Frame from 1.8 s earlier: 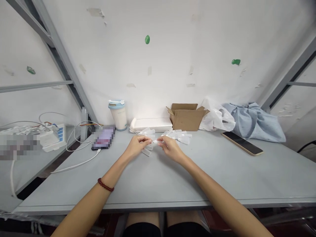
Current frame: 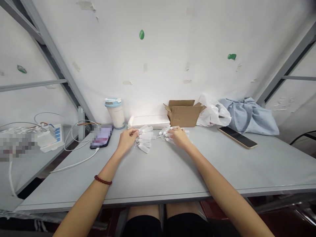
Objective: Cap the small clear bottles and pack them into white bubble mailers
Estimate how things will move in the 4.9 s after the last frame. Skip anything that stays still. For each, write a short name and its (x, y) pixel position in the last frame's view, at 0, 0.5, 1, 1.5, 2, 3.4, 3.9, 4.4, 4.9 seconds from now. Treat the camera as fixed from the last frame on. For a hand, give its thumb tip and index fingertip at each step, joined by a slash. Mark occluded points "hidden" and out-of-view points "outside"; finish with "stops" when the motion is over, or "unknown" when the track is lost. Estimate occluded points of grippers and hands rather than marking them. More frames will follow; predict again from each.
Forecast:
small clear bottle with white cap: (170, 134) (165, 134) (159, 134) (157, 135) (157, 135) (155, 136) (156, 139) (143, 136) hidden
left hand: (139, 131)/(140, 132) (147, 134)/(148, 135) (149, 134)/(148, 139) (151, 136)/(151, 138) (151, 136)/(151, 138) (148, 138)/(150, 137) (151, 140)/(151, 144) (138, 135)/(138, 139) (140, 140)/(137, 147)
right hand: (172, 135)/(168, 133) (166, 129)/(165, 128) (160, 132)/(159, 134) (160, 133)/(158, 134) (160, 133)/(158, 135) (159, 135)/(157, 138) (158, 137)/(156, 139) (163, 130)/(163, 136) (168, 141)/(174, 142)

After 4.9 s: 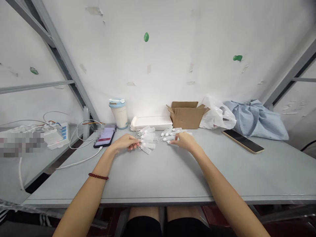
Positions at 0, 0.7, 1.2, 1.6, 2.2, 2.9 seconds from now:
small clear bottle with white cap: (173, 142) (161, 137) (163, 135) (163, 136) (161, 138) (161, 138)
left hand: (142, 141)/(139, 147) (153, 138)/(155, 139) (152, 139)/(152, 141) (153, 138)/(153, 143) (153, 139)/(154, 145) (153, 140)/(152, 147)
right hand: (170, 143)/(176, 144) (162, 137)/(162, 143) (163, 136)/(162, 135) (162, 137)/(162, 136) (160, 139)/(160, 139) (160, 139)/(160, 139)

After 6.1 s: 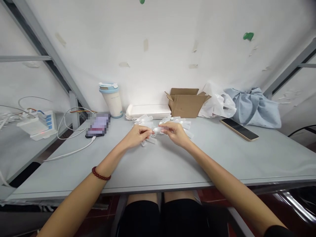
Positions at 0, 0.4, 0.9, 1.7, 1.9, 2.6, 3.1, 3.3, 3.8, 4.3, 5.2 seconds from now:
small clear bottle with white cap: (160, 130) (158, 128) (145, 119) hidden hidden hidden hidden hidden hidden hidden hidden
small clear bottle with white cap: hidden hidden (165, 131) (163, 126) (162, 127) (162, 126) (162, 126) (161, 128) (159, 130) (157, 132) (146, 134)
left hand: (152, 132)/(152, 138) (151, 130)/(151, 134) (137, 120)/(137, 119) (146, 124)/(148, 122) (148, 125)/(150, 126) (153, 126)/(151, 131) (153, 127)/(152, 132) (152, 127)/(151, 132) (153, 130)/(152, 135) (153, 132)/(152, 136) (140, 130)/(137, 136)
right hand: (161, 130)/(156, 127) (158, 130)/(156, 128) (164, 131)/(160, 128) (162, 128)/(159, 125) (161, 128)/(158, 125) (162, 124)/(162, 128) (162, 123)/(161, 128) (161, 124)/(161, 129) (159, 127)/(161, 132) (158, 130)/(159, 134) (180, 127)/(187, 130)

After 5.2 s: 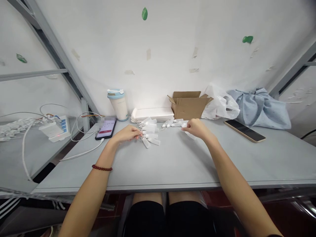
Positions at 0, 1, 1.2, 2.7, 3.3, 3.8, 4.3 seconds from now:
small clear bottle with white cap: (189, 133) (168, 140) (168, 140) (167, 131) (165, 131) (165, 133) (164, 134)
left hand: (145, 133)/(142, 138) (156, 132)/(157, 132) (157, 134)/(157, 134) (155, 129)/(154, 133) (156, 132)/(156, 135) (157, 134)/(157, 136) (158, 135)/(158, 139)
right hand: (183, 129)/(190, 132) (167, 141)/(172, 144) (167, 141)/(172, 145) (168, 133)/(168, 135) (167, 132)/(167, 138) stops

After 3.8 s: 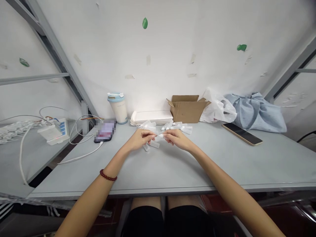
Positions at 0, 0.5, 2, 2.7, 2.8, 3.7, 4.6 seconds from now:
small clear bottle with white cap: (164, 136) (163, 137) (161, 139) (160, 136) (160, 136) (149, 136) hidden
left hand: (157, 137)/(157, 139) (157, 138)/(157, 142) (157, 138)/(154, 142) (152, 130)/(154, 138) (154, 133)/(154, 139) (143, 132)/(140, 138) (141, 125)/(140, 131)
right hand: (165, 135)/(166, 141) (164, 137)/(165, 143) (162, 138)/(163, 144) (161, 135)/(165, 142) (161, 135)/(165, 143) (173, 132)/(167, 124) (172, 133)/(169, 129)

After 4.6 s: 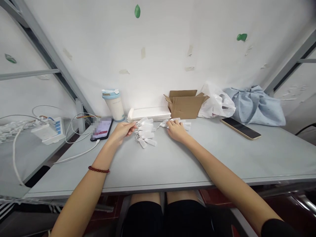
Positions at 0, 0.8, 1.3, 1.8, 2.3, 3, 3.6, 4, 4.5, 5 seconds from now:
small clear bottle with white cap: (167, 125) (166, 126) (164, 125) (161, 126) (159, 128) (159, 129) (157, 130) (157, 132) (145, 121) (146, 120)
left hand: (138, 122)/(137, 128) (138, 122)/(138, 128) (146, 125)/(146, 121) (150, 129)/(150, 128) (149, 127)/(149, 127) (149, 129)/(149, 127) (151, 130)/(148, 128) (151, 131)/(148, 131) (138, 121)/(135, 121) (140, 124)/(137, 123)
right hand: (170, 129)/(167, 125) (165, 128)/(165, 126) (164, 121)/(166, 131) (163, 122)/(168, 133) (162, 123)/(167, 134) (161, 125)/(167, 135) (159, 127)/(164, 136) (159, 128)/(163, 137) (168, 121)/(167, 122) (184, 126)/(182, 122)

